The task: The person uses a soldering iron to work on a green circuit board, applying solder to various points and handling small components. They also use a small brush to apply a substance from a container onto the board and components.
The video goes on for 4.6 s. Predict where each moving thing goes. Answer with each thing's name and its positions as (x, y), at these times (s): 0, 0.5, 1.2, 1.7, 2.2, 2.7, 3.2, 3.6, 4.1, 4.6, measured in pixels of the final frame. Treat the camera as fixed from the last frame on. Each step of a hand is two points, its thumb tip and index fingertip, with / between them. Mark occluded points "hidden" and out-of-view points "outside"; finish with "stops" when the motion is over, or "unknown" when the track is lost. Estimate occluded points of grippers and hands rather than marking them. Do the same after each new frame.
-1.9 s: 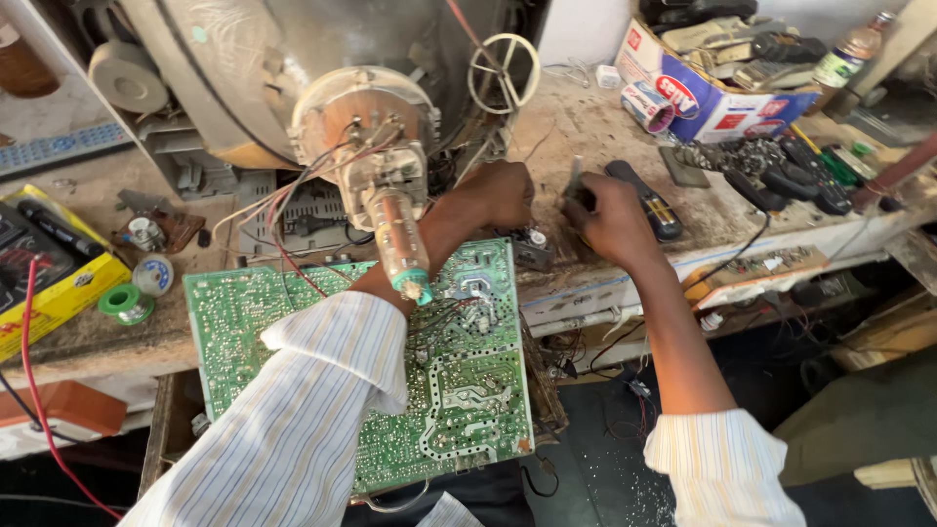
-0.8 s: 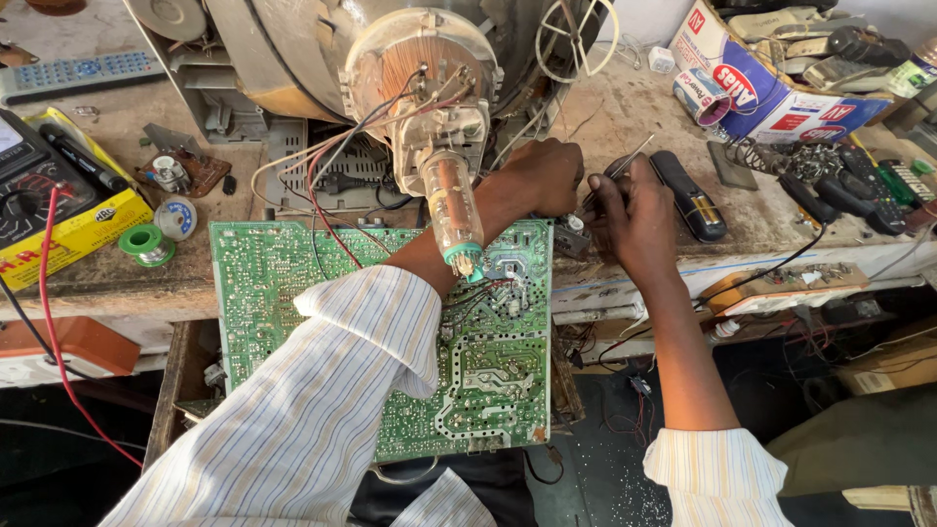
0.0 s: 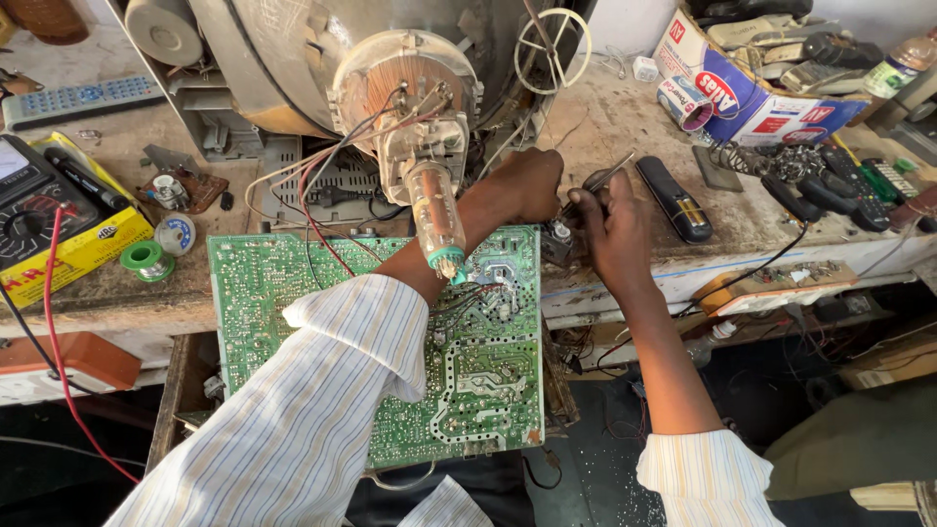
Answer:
metal tweezers: (603, 179) (600, 179) (599, 186) (576, 181) (608, 221) (604, 226) (593, 222) (621, 236) (618, 237) (601, 199)
left hand: (548, 203)/(543, 189) (545, 203)/(542, 191) (549, 205)/(552, 193) (554, 205)/(550, 193) (542, 216)/(534, 213) (542, 219)/(539, 218) (545, 219)/(539, 212) (555, 225)/(542, 223) (554, 227)/(543, 225) (539, 213)/(522, 222)
right hand: (576, 189)/(596, 199) (576, 189)/(594, 196) (574, 194)/(588, 198) (561, 189)/(585, 198) (586, 221)/(589, 218) (579, 224)/(585, 227) (566, 230)/(579, 224) (594, 234)/(610, 230) (591, 234)/(604, 233) (574, 205)/(593, 207)

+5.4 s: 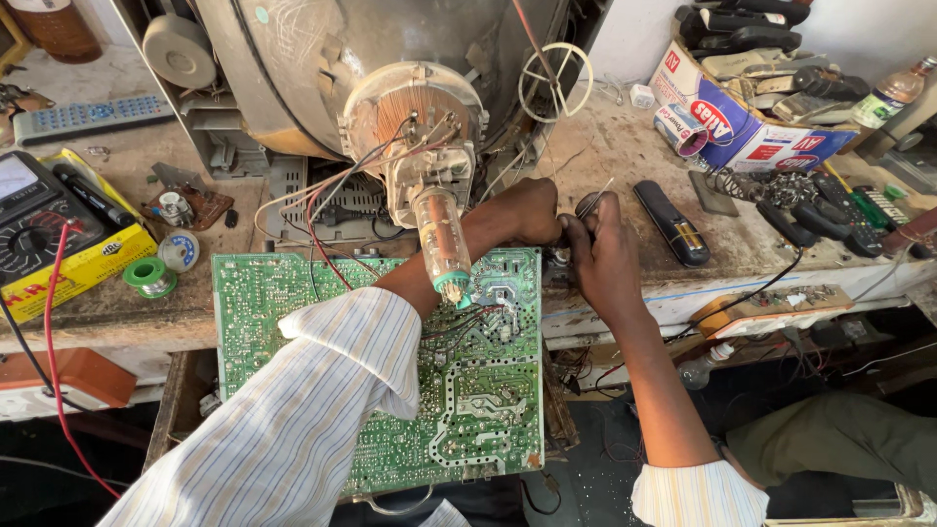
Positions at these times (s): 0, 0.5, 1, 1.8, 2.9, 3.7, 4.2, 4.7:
metal tweezers: (593, 203) (584, 199) (586, 200) (654, 199) hidden hidden hidden hidden
small brown circuit board with metal heat sink: hidden hidden hidden hidden hidden (173, 457) (262, 494) (397, 458)
left hand: (559, 230)/(538, 221) (554, 218)/(539, 217) (547, 227)/(539, 220) (569, 206)/(564, 198) (392, 426)/(404, 400) (154, 471)/(167, 429) (215, 474)/(277, 438) (349, 436)/(388, 430)
right hand: (566, 218)/(587, 217) (561, 214)/(584, 211) (565, 211)/(586, 213) (638, 198)/(644, 192) (447, 393)/(421, 350) (444, 355)/(436, 324) (482, 383)/(494, 330) outside/(403, 477)

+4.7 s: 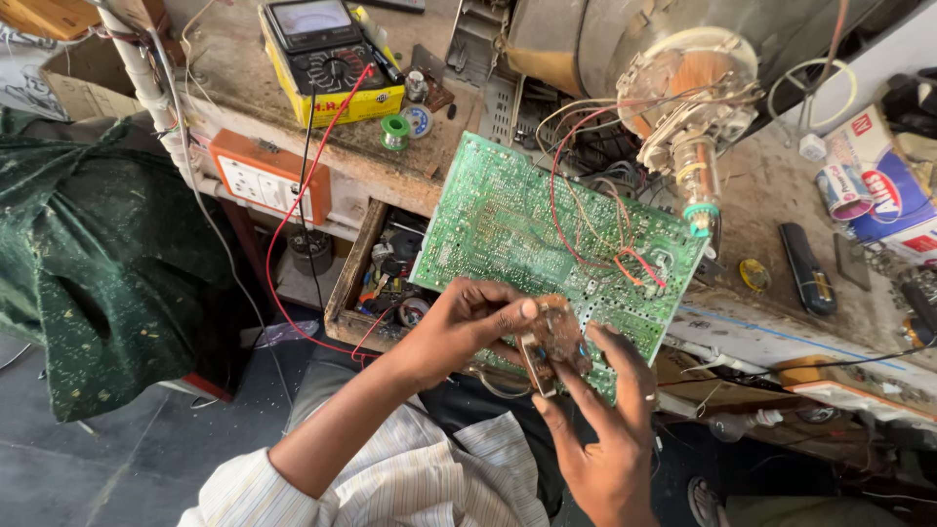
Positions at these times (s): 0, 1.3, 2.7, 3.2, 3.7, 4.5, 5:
small brown circuit board with metal heat sink: (553, 343) (553, 354) (562, 360) (547, 361) (541, 360) (558, 362) (588, 393)
left hand: (529, 308)/(545, 323) (523, 312)/(554, 323) (537, 331)/(557, 320) (546, 364)/(543, 317) (540, 358)/(545, 311) (547, 364)/(547, 317) (545, 379)/(560, 358)
right hand: (540, 399)/(557, 357) (573, 390)/(598, 355) (596, 375)/(604, 357) (583, 380)/(596, 364) (577, 378)/(588, 363) (599, 384)/(610, 367) (617, 392)/(587, 381)

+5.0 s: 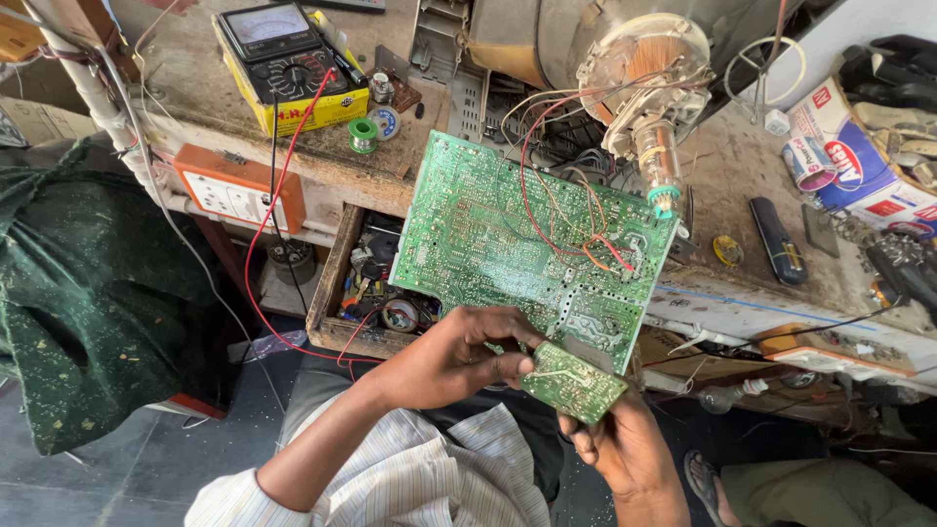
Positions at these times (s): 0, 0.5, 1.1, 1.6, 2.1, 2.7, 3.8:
small circuit board with ribbon wires: (681, 242) (681, 242) (681, 242) (681, 242) (681, 242) (687, 251) (747, 251)
small brown circuit board with metal heat sink: (574, 381) (572, 368) (592, 382) (600, 393) (586, 390) (349, 311) (349, 310)
left hand: (530, 369)/(544, 348) (524, 340)/(539, 345) (573, 395)/(573, 361) (576, 414)/(592, 396) (560, 407)/(581, 386) (324, 338)/(324, 324) (318, 325)/(325, 313)
right hand: (604, 377)/(574, 369) (610, 383)/(607, 361) (635, 398)/(633, 376) (659, 425)/(664, 384) (647, 415)/(655, 371) (694, 267)/(706, 251) (741, 285)/(756, 267)

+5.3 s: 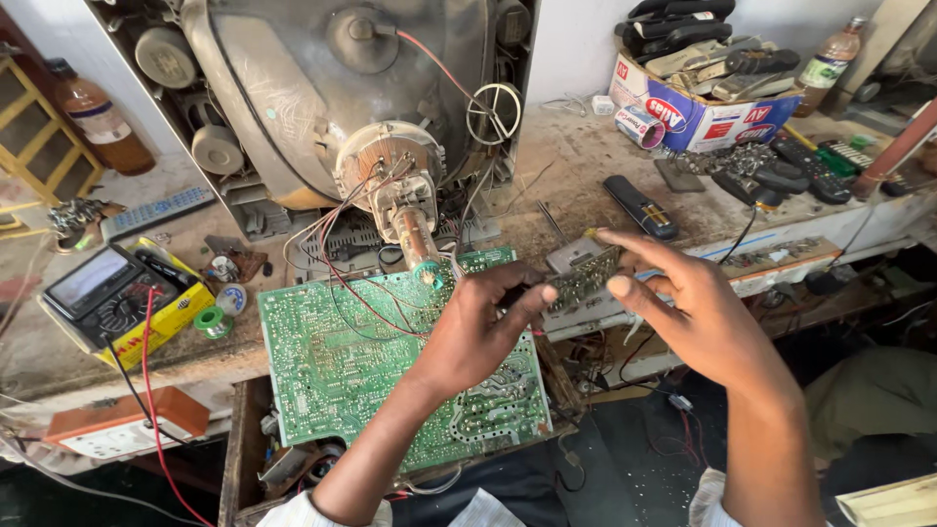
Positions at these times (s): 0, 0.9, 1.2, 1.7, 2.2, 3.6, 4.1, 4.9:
small circuit board with ribbon wires: (581, 274) (516, 369) (515, 371) (492, 372) (490, 384) (463, 415) stops
black-handled soldering iron: (736, 187) (736, 187) (736, 187) (740, 196) (667, 240) (600, 394) (597, 400) (592, 404)
left hand: (549, 302)/(540, 302) (475, 355)/(496, 349) (480, 354)/(493, 343) (477, 358)/(493, 341) (455, 356)/(480, 357) (443, 380)/(469, 371) (440, 376)/(464, 381) (443, 376)/(467, 358)
right hand: (617, 285)/(608, 241) (549, 381)/(538, 361) (633, 331)/(627, 303) (744, 181)/(751, 180) (686, 245)/(694, 242) (671, 401)/(661, 392) (670, 418)/(656, 400) (668, 421)/(649, 403)

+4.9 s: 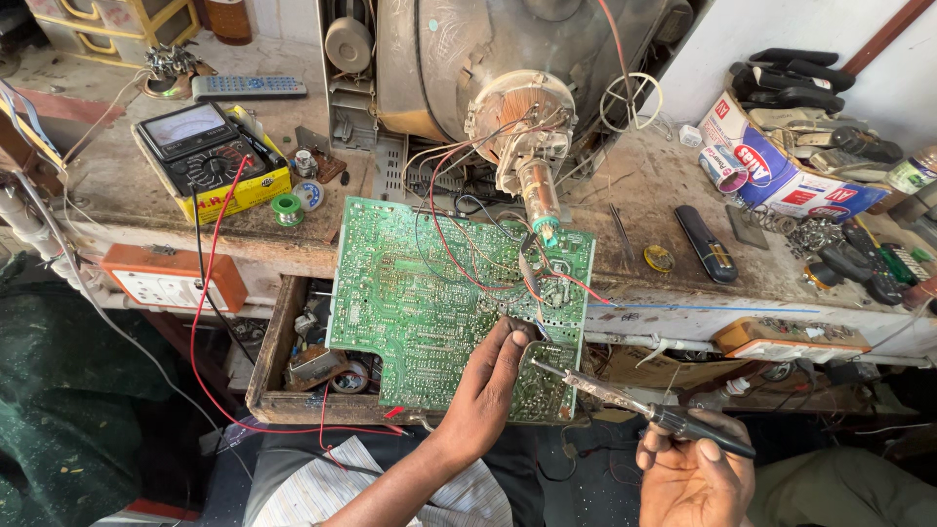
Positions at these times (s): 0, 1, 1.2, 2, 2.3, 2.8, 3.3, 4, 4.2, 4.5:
small circuit board with ribbon wires: (539, 378) (542, 377) (540, 378) (553, 365) (530, 377) (514, 391) (524, 392) (527, 388) stops
black-handled soldering iron: (650, 410) (649, 405) (650, 404) (673, 374) (697, 375) (671, 326) (723, 300) (650, 423) stops
left hand: (519, 338)/(537, 330) (517, 337)/(532, 331) (518, 335)/(535, 343) (538, 359)/(537, 354) (503, 340)/(516, 329) (478, 379)/(489, 332) (488, 344)/(495, 334) (495, 342)/(511, 326) (498, 341)/(522, 343) (502, 341)/(526, 347)
right hand: (714, 448)/(696, 427) (712, 439)/(694, 420) (712, 432)/(687, 421) (716, 362)/(701, 375) (748, 364)/(731, 372) (705, 353)/(693, 350) (742, 317)/(734, 320) (721, 460)/(707, 440) (709, 450)/(694, 435) (710, 454)/(696, 430)

